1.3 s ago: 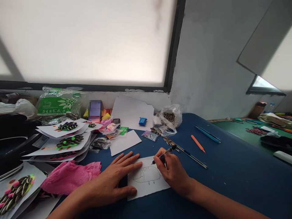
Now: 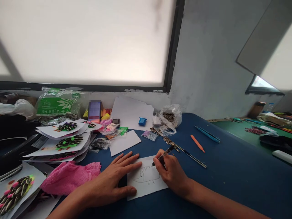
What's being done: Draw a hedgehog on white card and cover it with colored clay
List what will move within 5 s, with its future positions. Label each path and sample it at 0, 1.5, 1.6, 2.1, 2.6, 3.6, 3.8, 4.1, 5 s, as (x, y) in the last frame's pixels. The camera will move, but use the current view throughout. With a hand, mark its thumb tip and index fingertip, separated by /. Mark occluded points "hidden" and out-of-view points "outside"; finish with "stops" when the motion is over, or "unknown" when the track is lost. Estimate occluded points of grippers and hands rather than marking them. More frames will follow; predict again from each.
black pen: (163, 156) (160, 163) (159, 163) (158, 163) (159, 162) (160, 161) (160, 161) (160, 161) (161, 159)
right hand: (154, 157)/(157, 166) (149, 166)/(150, 174) (149, 166)/(150, 174) (148, 166)/(150, 175) (149, 164)/(150, 171) (151, 162)/(152, 170) (149, 163)/(151, 172) (150, 163)/(151, 171) (151, 161)/(153, 169)

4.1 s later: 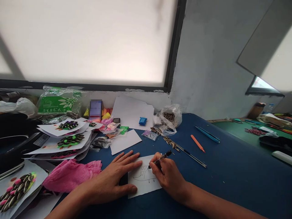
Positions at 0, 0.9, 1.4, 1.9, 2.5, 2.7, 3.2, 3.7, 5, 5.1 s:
black pen: (160, 160) (162, 158) (161, 158) (167, 158) (164, 160) stops
right hand: (151, 162)/(152, 169) (152, 160)/(153, 168) (152, 160)/(154, 167) (156, 159)/(158, 167) stops

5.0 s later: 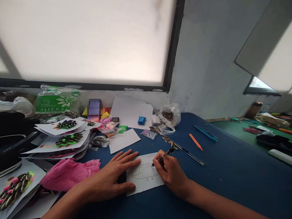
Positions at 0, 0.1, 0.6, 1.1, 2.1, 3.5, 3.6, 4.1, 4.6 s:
black pen: (163, 157) (163, 157) (165, 156) (164, 156) (165, 156) (165, 155) (165, 155) (159, 162) (157, 163)
right hand: (154, 159)/(156, 167) (154, 159)/(156, 167) (156, 157)/(157, 165) (156, 157)/(158, 166) (156, 157)/(158, 165) (157, 157)/(159, 165) (157, 157)/(159, 164) (149, 165)/(149, 171) (146, 166)/(147, 171)

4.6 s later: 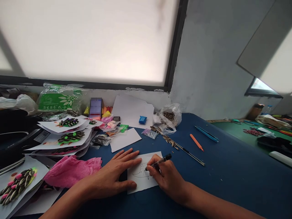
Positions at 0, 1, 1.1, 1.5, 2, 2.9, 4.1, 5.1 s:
black pen: (158, 162) (158, 164) (159, 163) (159, 164) (160, 161) (160, 161) (162, 158) (161, 159)
right hand: (147, 165)/(148, 170) (148, 167)/(148, 173) (148, 166)/(149, 173) (148, 167)/(149, 172) (149, 163)/(150, 169) (149, 164)/(150, 170) (152, 161)/(154, 168) (151, 161)/(154, 169)

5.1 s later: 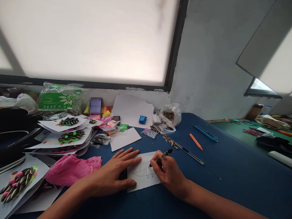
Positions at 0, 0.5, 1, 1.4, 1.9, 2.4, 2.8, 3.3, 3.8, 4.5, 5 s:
black pen: (161, 158) (161, 158) (162, 158) (162, 156) (163, 156) (163, 156) (163, 155) (162, 158) (163, 156) (164, 156) (167, 154)
right hand: (151, 160)/(153, 168) (151, 161)/(153, 168) (152, 159)/(154, 168) (153, 158)/(154, 166) (153, 157)/(155, 166) (154, 157)/(156, 165) (154, 158)/(156, 165) (153, 160)/(155, 167) (154, 159)/(156, 167) (154, 159)/(156, 165) (158, 155)/(161, 164)

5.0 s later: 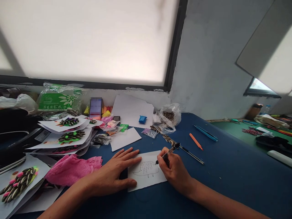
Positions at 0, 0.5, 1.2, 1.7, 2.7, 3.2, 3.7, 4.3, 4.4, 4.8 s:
black pen: (167, 153) (166, 156) (165, 156) (166, 156) (161, 161) stops
right hand: (158, 155)/(161, 164) (157, 157)/(158, 165) (156, 158)/(158, 165) (157, 157)/(159, 165) (151, 164)/(153, 171) stops

